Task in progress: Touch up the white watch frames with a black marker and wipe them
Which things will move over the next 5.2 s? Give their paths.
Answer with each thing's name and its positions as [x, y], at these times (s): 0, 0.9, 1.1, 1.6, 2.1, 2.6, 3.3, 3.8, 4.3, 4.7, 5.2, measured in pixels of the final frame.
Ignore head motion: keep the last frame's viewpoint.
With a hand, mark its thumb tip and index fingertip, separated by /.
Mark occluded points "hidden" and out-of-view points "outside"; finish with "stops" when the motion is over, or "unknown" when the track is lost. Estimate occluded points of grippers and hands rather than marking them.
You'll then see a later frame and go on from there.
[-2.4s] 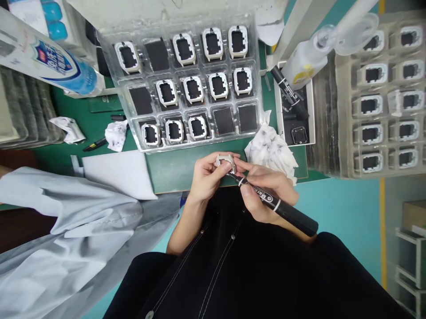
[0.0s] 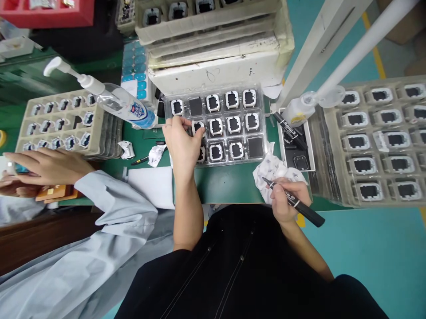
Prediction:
black marker pen: [294, 201] [294, 202] [288, 200] [286, 204] [300, 222] [314, 196] [327, 206] [331, 204] [292, 200] [270, 198] [272, 200]
white watch frame: [197, 129] [239, 175] [240, 176] [240, 177] [240, 178] [242, 178] [241, 179] [241, 179] [241, 179] [241, 181] [241, 185]
ink-stained white wiping cloth: [273, 173] [273, 173] [273, 173] [273, 173] [273, 173] [276, 179] [280, 181] [280, 182] [273, 178] [268, 175] [266, 174]
left hand: [200, 131]/[192, 127] [249, 174]/[244, 167] [249, 175]/[245, 168] [248, 176]/[246, 169] [248, 178]/[247, 170] [249, 179]/[247, 173] [249, 181]/[247, 173] [249, 180]/[247, 172] [249, 180]/[249, 172] [249, 184]/[250, 175] [250, 190]/[252, 182]
right hand: [273, 187]/[279, 187] [278, 188]/[282, 183] [270, 189]/[277, 182] [265, 190]/[273, 185] [282, 200]/[282, 192] [295, 184]/[303, 171] [311, 190]/[319, 190] [317, 192]/[330, 196] unknown

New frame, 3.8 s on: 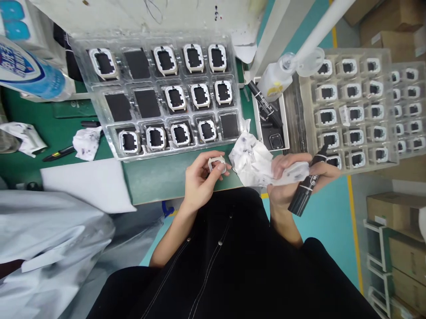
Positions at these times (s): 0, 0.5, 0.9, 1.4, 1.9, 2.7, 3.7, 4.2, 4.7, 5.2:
black marker pen: [309, 182] [271, 181] [249, 181] [252, 184] [259, 184] [255, 178] [253, 178] [250, 176] stops
white watch frame: [217, 165] [218, 165] [217, 167] [219, 171] [218, 172] [219, 172] [220, 173] [213, 169] stops
ink-stained white wiping cloth: [260, 164] [252, 160] [247, 157] [245, 156] [244, 154] [243, 152] stops
left hand: [226, 164]/[223, 156] [226, 164]/[225, 155] [226, 169]/[226, 159] [228, 176]/[230, 167] [228, 176]/[230, 166] [229, 174]/[229, 163] [229, 176]/[230, 165] [221, 165]/[222, 159] [223, 164]/[223, 158] [226, 167]/[226, 158]

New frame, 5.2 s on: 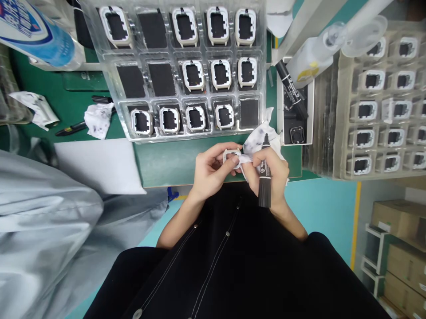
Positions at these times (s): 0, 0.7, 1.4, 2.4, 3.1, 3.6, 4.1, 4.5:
black marker pen: [265, 172] [263, 173] [262, 175] [267, 171] [271, 170] [272, 171] stops
left hand: [243, 159]/[242, 149] [240, 159]/[242, 149] [241, 160]/[242, 150] [244, 159]/[245, 155] stops
right hand: [242, 161]/[254, 170] [241, 162]/[247, 163] [243, 162]/[242, 157] [243, 161]/[244, 154] stops

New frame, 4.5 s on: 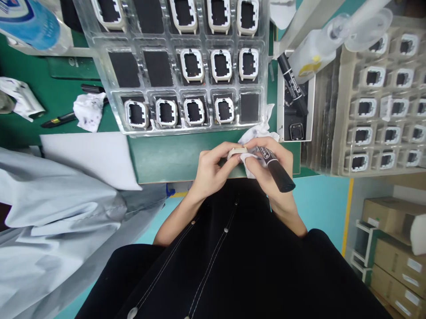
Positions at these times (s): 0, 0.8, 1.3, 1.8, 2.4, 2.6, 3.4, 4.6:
black marker pen: [275, 165] [276, 166] [276, 164] [270, 165] [260, 167] [269, 167] [306, 149] [263, 190]
white watch frame: [238, 154] [239, 155] [238, 154] [234, 153] [234, 153] [230, 151] [225, 150] [233, 151]
ink-stained white wiping cloth: [258, 136] [258, 136] [257, 136] [256, 135] [259, 137] [258, 142] [267, 138] [267, 138]
left hand: [244, 155]/[246, 153] [245, 156]/[246, 154] [248, 156]/[246, 154] [246, 156]/[243, 152] [244, 153]/[239, 154] [242, 150]/[236, 150] [236, 146]/[229, 145] [241, 155]/[237, 148]
right hand: [243, 155]/[245, 150] [244, 156]/[246, 153] [244, 157]/[246, 152] [244, 154]/[246, 149] [240, 159]/[240, 145] [253, 153]/[258, 135] [279, 148]/[296, 125] [237, 172]/[246, 166]

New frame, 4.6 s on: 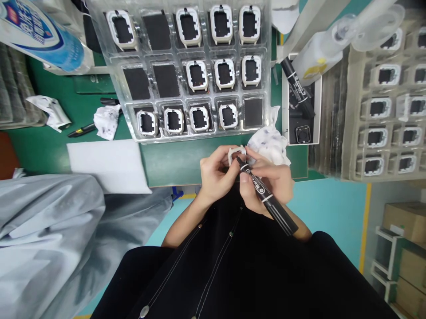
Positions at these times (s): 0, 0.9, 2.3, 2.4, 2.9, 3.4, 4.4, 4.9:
black marker pen: [266, 196] [265, 193] [278, 185] [279, 185] [274, 186] [271, 183] [271, 177] [276, 184]
right hand: [240, 177]/[249, 172] [234, 176]/[246, 168] [247, 166]/[253, 164] [248, 165]/[253, 163] [245, 166]/[250, 163] [246, 164]/[246, 163] [249, 159]/[249, 161] [249, 165]/[253, 168]

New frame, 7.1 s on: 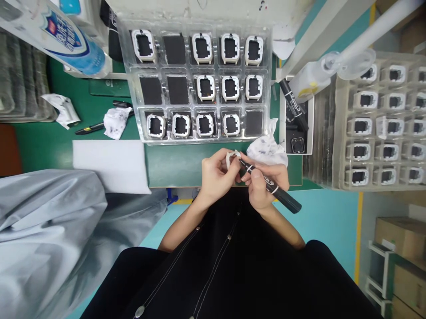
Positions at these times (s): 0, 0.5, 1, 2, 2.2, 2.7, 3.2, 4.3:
black marker pen: [270, 185] [274, 186] [281, 194] [293, 189] [292, 187] [293, 188] [277, 186] [269, 182]
white watch frame: [234, 160] [237, 161] [237, 162] [255, 123] stops
white watch frame: [205, 88] [205, 88] [205, 88] [207, 87] [206, 88] [221, 131] [234, 154] [237, 156]
left hand: [242, 157]/[239, 162] [245, 160]/[245, 159] [245, 162]/[241, 153] [217, 91]/[212, 92] [212, 94]/[200, 86] [237, 132]/[224, 124] [246, 152]/[241, 150] [242, 156]/[241, 161]
right hand: [250, 172]/[256, 170] [258, 172]/[265, 169] [264, 179]/[271, 175] [276, 171]/[285, 168] [276, 171]/[283, 168] [277, 172]/[287, 168] [255, 171]/[268, 164] [244, 162]/[247, 163]

